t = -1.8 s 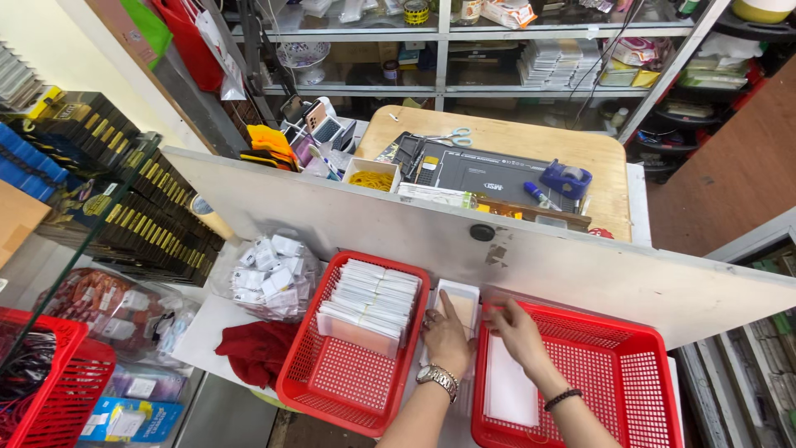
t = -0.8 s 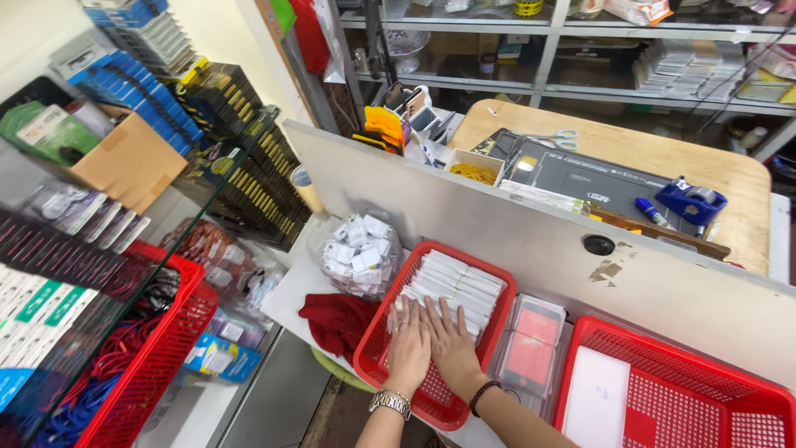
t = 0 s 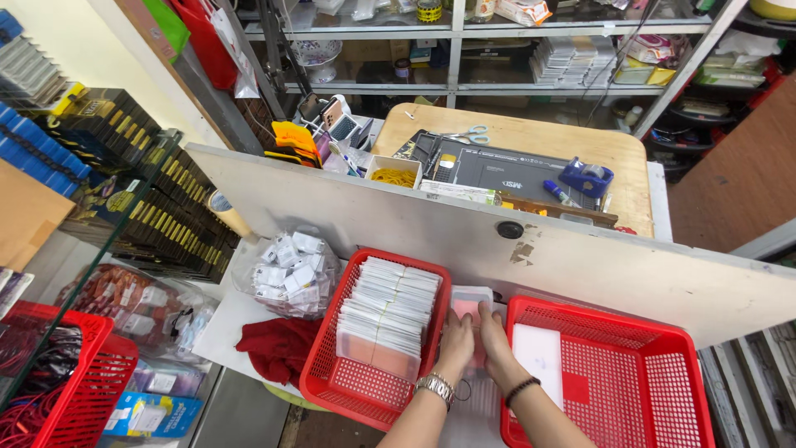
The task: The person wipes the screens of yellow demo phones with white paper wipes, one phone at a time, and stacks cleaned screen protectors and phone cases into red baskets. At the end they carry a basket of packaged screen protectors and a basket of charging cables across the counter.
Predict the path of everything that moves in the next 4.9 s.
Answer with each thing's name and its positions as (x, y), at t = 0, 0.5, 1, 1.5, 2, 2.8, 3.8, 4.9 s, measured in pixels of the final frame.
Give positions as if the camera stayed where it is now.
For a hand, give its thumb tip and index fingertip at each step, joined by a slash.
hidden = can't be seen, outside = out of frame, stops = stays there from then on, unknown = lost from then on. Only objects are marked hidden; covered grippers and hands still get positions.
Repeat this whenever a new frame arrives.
pink-faced screen protector bundle: (470, 319) (467, 306) (452, 293) (377, 346) (374, 364) hidden hidden hidden
clear grey screen protector bundle: hidden hidden (461, 344) (461, 344) (464, 322) (359, 365) (359, 370) hidden
left hand: (469, 306)/(452, 300) (452, 302)/(474, 301) (354, 321)/(365, 310) (371, 332)/(343, 318) (464, 317)/(443, 322) (356, 339)/(332, 350) (554, 350)/(520, 338) (361, 352)/(352, 331)
right hand: (484, 296)/(483, 301) (458, 307)/(487, 277) (460, 303)/(469, 271) (385, 338)/(382, 309) (461, 310)/(475, 312) (370, 372)/(359, 348) (542, 346)/(570, 354) (376, 384)/(360, 342)

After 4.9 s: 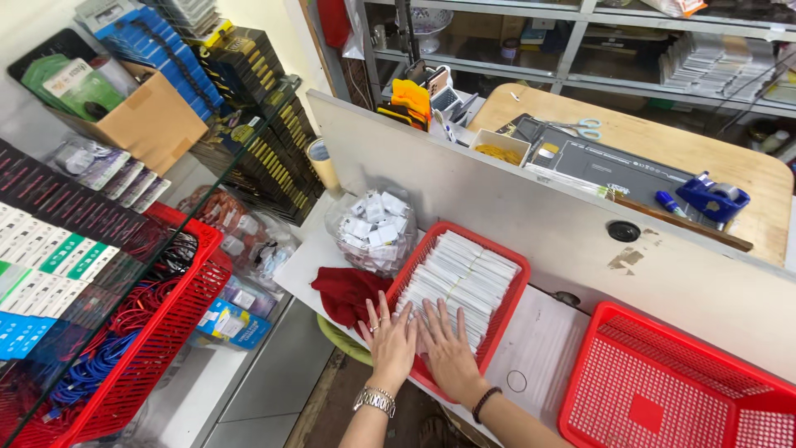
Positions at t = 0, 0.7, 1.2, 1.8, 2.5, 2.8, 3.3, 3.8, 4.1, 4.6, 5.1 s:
flat white packet: hidden (436, 373) outside outside outside outside outside outside outside hidden hidden
red basket of packaged screen protectors: (450, 307) (453, 320) (391, 393) outside outside outside outside outside outside outside outside
left hand: (414, 323)/(409, 301) (397, 273)/(411, 282) (311, 364)/(330, 360) outside outside outside outside outside outside (217, 433)/(210, 416) (371, 313)/(371, 300)
right hand: (423, 357)/(416, 313) (529, 293)/(527, 294) (444, 302)/(446, 290) outside/(206, 435) outside outside outside outside outside (221, 417)/(220, 403) (383, 298)/(381, 293)

